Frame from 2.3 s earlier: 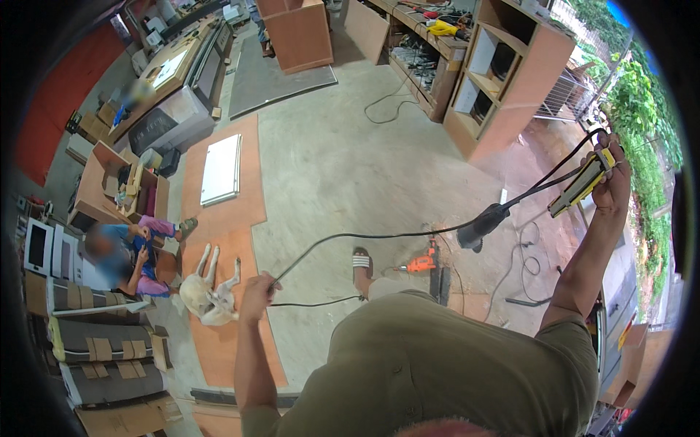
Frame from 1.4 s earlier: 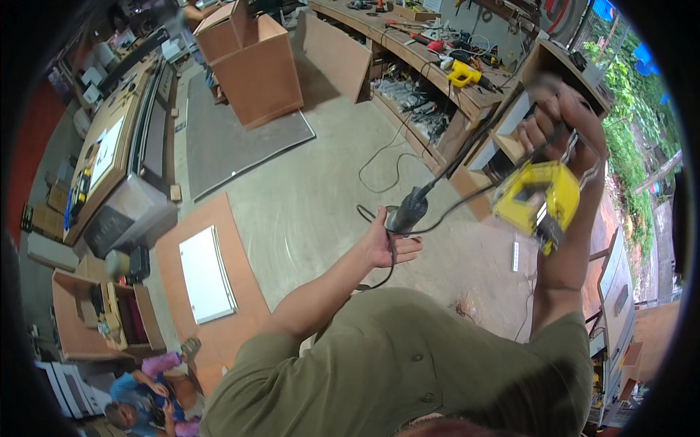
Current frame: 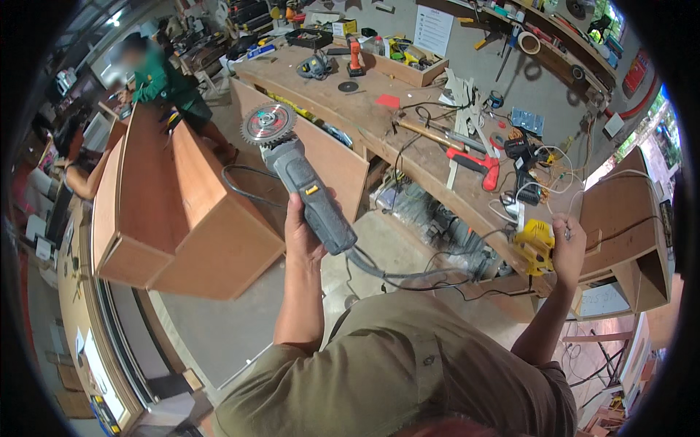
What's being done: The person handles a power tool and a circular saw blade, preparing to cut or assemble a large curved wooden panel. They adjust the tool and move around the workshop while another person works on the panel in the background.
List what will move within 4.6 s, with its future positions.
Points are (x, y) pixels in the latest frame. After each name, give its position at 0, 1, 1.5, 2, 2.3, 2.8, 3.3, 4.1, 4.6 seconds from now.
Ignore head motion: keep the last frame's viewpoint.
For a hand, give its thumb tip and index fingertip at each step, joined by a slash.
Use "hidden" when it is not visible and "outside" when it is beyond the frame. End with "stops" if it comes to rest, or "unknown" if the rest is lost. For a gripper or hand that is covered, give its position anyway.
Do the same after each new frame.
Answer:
grey angle grinder with saw blade and cord: (306, 188) (278, 95) (281, 91) (312, 81) (317, 93) (359, 100) (357, 96) (326, 85) (332, 89)
yellow staple gun: (535, 246) (428, 123) (423, 121) (413, 100) stops
left hand: (286, 192)/(320, 185) (282, 97)/(272, 96) (289, 92)/(277, 92) (322, 87)/(302, 83) (312, 99)/(306, 92) (285, 175)/(286, 174) (306, 186)/(302, 192) (336, 82)/(334, 84) (336, 83)/(334, 82)
right hand: (557, 216)/(556, 217) (426, 100)/(429, 109) (422, 103)/(431, 104) (318, 72)/(307, 78) (321, 90)/(314, 86) (357, 93)/(358, 89) (352, 83)/(354, 76) (332, 97)/(337, 78) (338, 96)/(338, 83)

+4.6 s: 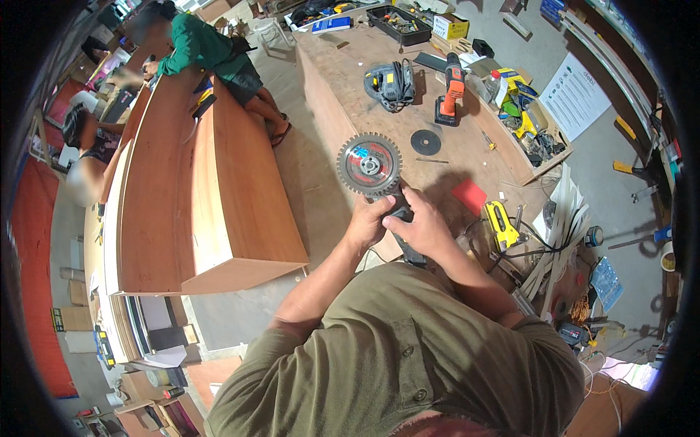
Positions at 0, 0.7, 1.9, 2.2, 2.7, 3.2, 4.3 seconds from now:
grey angle grinder with saw blade and cord: (386, 199) (389, 191) (395, 201) (396, 201) (373, 205) (366, 207) (372, 207)
left hand: (394, 198)/(395, 180) (401, 208)/(365, 177) (397, 212)/(371, 181) (398, 212)/(371, 181) (384, 206)/(355, 182) (364, 202)/(364, 174) (368, 199)/(368, 177)
right hand: (389, 219)/(400, 184) (409, 219)/(437, 152) (427, 231)/(449, 168) (426, 230)/(448, 169) (418, 224)/(423, 191) (398, 260)/(394, 214) (403, 258)/(395, 217)

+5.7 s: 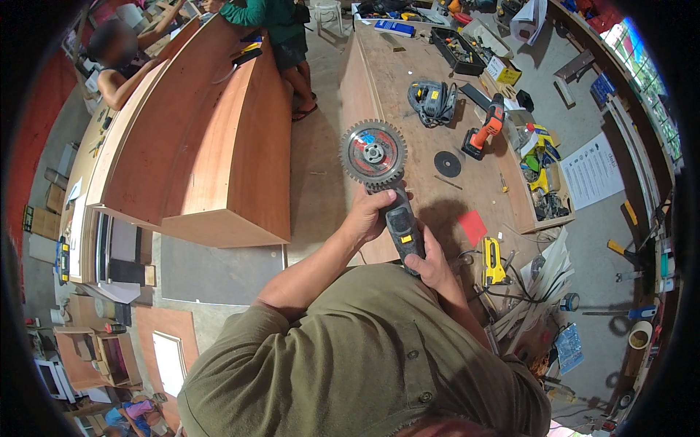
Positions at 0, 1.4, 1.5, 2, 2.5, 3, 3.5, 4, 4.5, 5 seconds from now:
grey angle grinder with saw blade and cord: (394, 202) (411, 201) (416, 199) (434, 185) (427, 184) (429, 194) (425, 206) (449, 193) (453, 193) (454, 190)
left hand: (394, 194)/(397, 174) (413, 192)/(417, 172) (420, 191)/(423, 173) (440, 178)/(448, 176) (439, 180)/(447, 178) (439, 203)/(452, 202) (426, 217)/(448, 215) (429, 201)/(447, 201) (436, 191)/(454, 195) (439, 189)/(454, 197)
right hand: (408, 259)/(409, 219) (419, 259)/(420, 221) (423, 258)/(425, 221) (418, 234)/(437, 213) (385, 205)/(425, 209) (445, 228)/(453, 233) (455, 231)/(455, 229) (457, 208)/(460, 209) (459, 202)/(465, 201) (465, 200)/(467, 203)

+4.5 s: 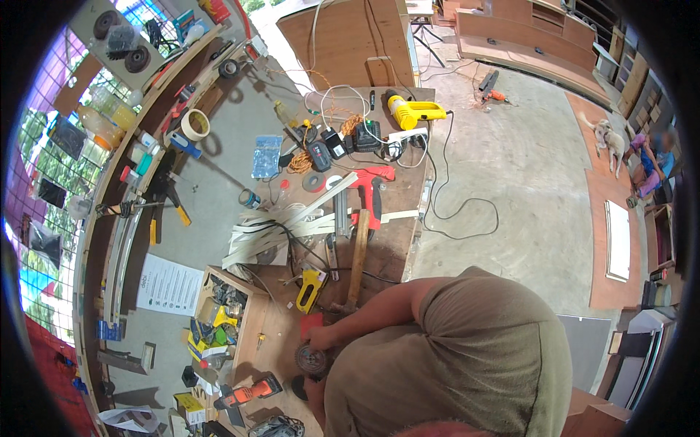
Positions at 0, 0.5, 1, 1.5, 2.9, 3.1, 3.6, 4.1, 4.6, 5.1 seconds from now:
grey angle grinder with saw blade and cord: (313, 364) (311, 366) (313, 362) (313, 363) (319, 358) (323, 364) (325, 351) (324, 337) (317, 332) (311, 322)
left hand: (328, 375)/(313, 361) (326, 375)/(313, 360) (327, 373)/(319, 358) (326, 374)/(317, 355) (332, 369)/(320, 351) (334, 372)/(323, 355) (338, 354)/(330, 339) (338, 348)/(327, 337) (334, 343)/(322, 331) (332, 340)/(318, 327)
right hand: (312, 354)/(306, 350) (306, 354)/(305, 348) (311, 351)/(307, 346) (311, 349)/(308, 345) (313, 345)/(311, 339) (311, 352)/(309, 347) (307, 341)/(309, 338) (304, 330)/(308, 328) (294, 340)/(293, 337) (304, 308)/(297, 303)

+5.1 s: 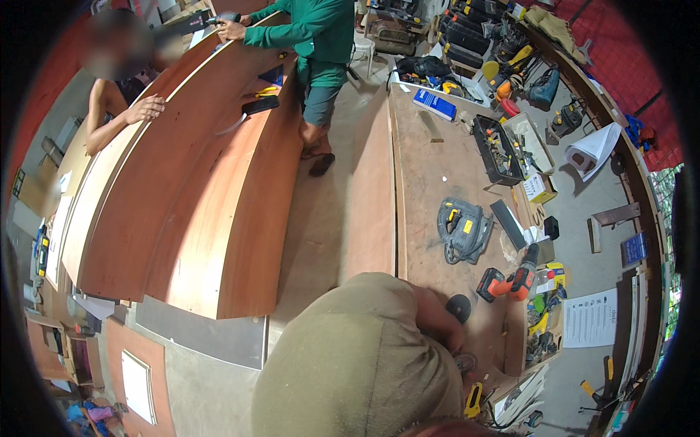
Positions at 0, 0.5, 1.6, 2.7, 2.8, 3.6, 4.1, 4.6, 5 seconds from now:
left hand: (442, 360)/(455, 359) (442, 359)/(457, 358) (441, 360)/(452, 358) (443, 352)/(453, 349) (445, 352)/(455, 350) (449, 367)/(457, 369) (481, 348)/(476, 345) (479, 351)/(475, 348) (478, 350)/(471, 348)
right hand: (471, 371)/(478, 370) (471, 367)/(473, 364) (470, 360)/(474, 360) (473, 356)/(478, 355) (474, 357)/(478, 356) (469, 364)/(473, 363) stops

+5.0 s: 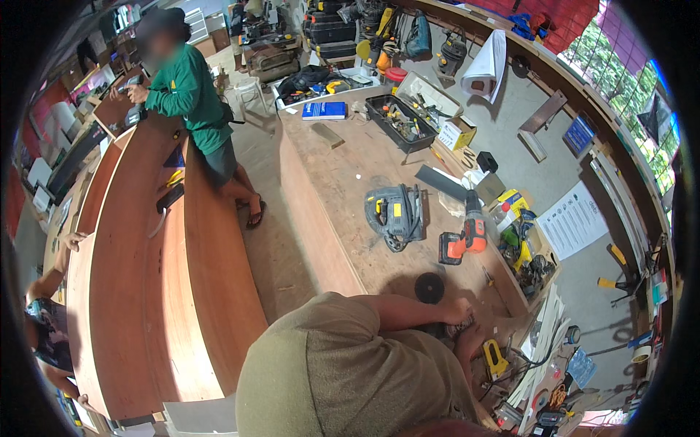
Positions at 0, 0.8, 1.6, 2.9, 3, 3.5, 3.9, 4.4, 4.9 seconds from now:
grey angle grinder with saw blade and cord: (455, 330) (441, 337) (434, 328) stops
left hand: (473, 313)/(467, 313) (466, 313)/(460, 312) (456, 303)/(446, 303) (423, 335)/(423, 317) (424, 335)/(423, 316) (423, 336)/(428, 313) (426, 333)/(423, 316) (453, 310)/(450, 308) (456, 310)/(454, 310)
right hand: (474, 324)/(472, 325) (469, 324)/(469, 327) (470, 308)/(472, 310) (455, 331)/(467, 320) (457, 328)/(469, 319) (458, 330)/(468, 318) (453, 331)/(463, 322) (455, 325)/(464, 320) (463, 324)/(468, 316)

